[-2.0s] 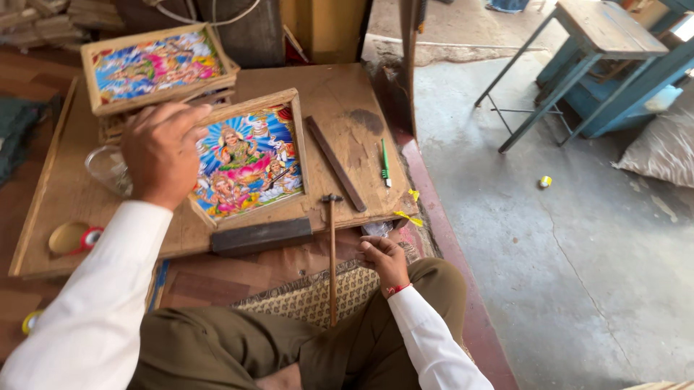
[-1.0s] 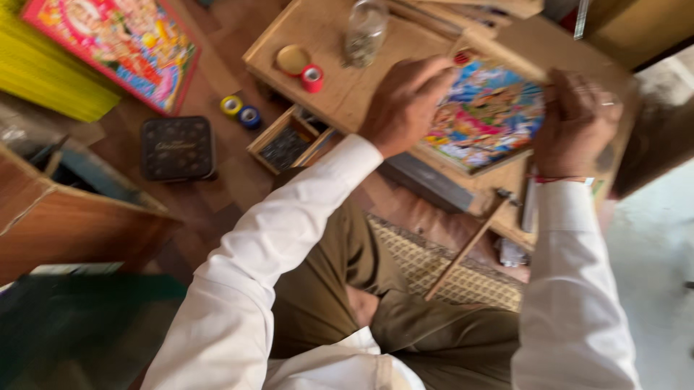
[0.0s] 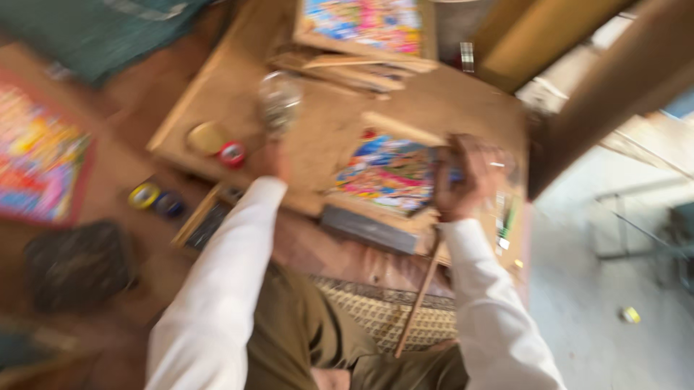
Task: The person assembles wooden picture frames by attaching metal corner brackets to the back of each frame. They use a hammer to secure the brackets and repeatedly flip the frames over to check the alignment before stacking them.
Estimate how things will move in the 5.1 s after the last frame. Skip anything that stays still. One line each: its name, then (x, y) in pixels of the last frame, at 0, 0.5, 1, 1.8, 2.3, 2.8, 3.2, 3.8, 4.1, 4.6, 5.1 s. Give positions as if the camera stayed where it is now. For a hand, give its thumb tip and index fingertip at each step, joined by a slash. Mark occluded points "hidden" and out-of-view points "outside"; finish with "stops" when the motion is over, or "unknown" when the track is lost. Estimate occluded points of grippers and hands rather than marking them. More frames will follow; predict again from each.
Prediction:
wooden frame with blue goddess picture: (390, 170) (389, 178) (406, 190) (410, 189) (410, 187) (413, 185) (412, 184) (412, 182) (411, 183) (410, 182) (423, 159)
small metal hanging bracket: hidden hidden (438, 148) hidden hidden hidden (420, 141) (416, 140) (416, 140) (418, 148) (420, 155)
left hand: (282, 149)/(277, 141) (282, 125)/(281, 124) (451, 148)/(451, 146) (400, 161)/(413, 152) (408, 159)/(413, 155) (409, 159)/(414, 153) (414, 154)/(416, 152) (414, 152)/(415, 150) (413, 151)/(415, 149) (409, 152)/(416, 148) (391, 167)/(403, 162)
right hand: (444, 155)/(449, 138) (435, 160)/(451, 142) (452, 160)/(459, 150) (455, 145)/(455, 136) (447, 150)/(443, 146) (445, 148)/(433, 146) (439, 141)/(429, 136) (433, 140)/(424, 134) (433, 137)/(422, 133) (457, 155)/(457, 144) (454, 182)/(451, 173)

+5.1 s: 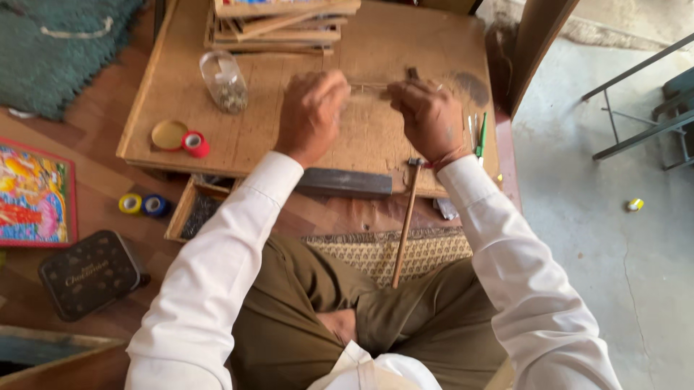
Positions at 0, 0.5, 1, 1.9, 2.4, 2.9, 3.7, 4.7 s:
wooden frame with blue goddess picture: (367, 91) (342, 131) stops
small wooden-handled hammer: (407, 219) (407, 219) (407, 219) (407, 219) (407, 219) (407, 219) (411, 212) (377, 220)
small metal hanging bracket: (361, 88) (345, 187) (341, 187) (359, 181) (359, 181) (346, 181) stops
left hand: (333, 104)/(341, 96) (274, 178)/(272, 172) (207, 226)/(211, 212) (197, 198)/(198, 199) (291, 179)/(292, 174) (335, 175)/(336, 174) (345, 175)/(343, 176) (346, 179)/(345, 179)
right hand: (397, 103)/(392, 95) (368, 186)/(371, 174) (353, 193)/(361, 166) (473, 375)/(484, 362) (452, 351)/(473, 356) (396, 237)/(415, 216) (403, 242)/(395, 241) (388, 262)/(394, 249)

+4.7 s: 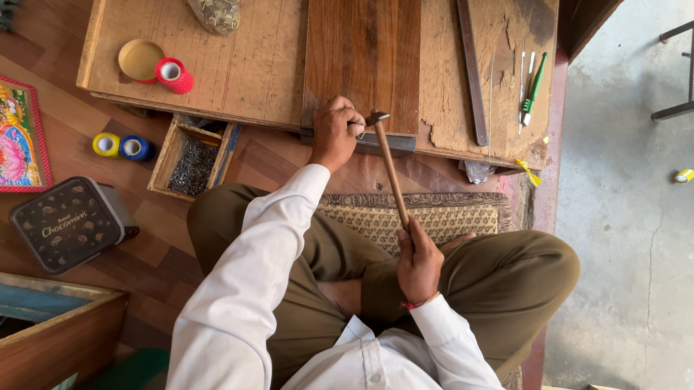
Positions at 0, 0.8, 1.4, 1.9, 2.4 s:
small wooden-handled hammer: (395, 182) (394, 183) (393, 182) (422, 171) (419, 175)
left hand: (361, 127)/(360, 127) (347, 121)/(347, 121) (348, 121)/(348, 123) (348, 134)/(352, 120) (359, 120)/(358, 123)
right hand: (402, 230)/(411, 215) (415, 229)/(425, 211) (421, 224)/(430, 208) (419, 215)/(415, 214) (410, 201)/(411, 197)

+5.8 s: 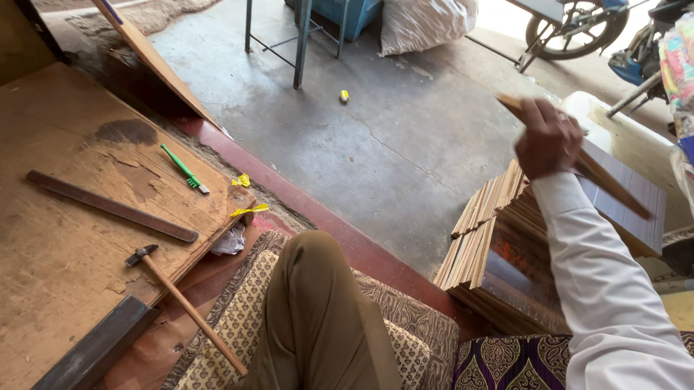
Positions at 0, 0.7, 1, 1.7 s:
wooden frame with red deity picture: (580, 160) (97, 226) outside outside
left hand: (37, 363)/(38, 359) (6, 364)/(0, 343) outside outside
right hand: (536, 110)/(526, 104) (248, 178)/(237, 174) (198, 274)/(188, 269) outside

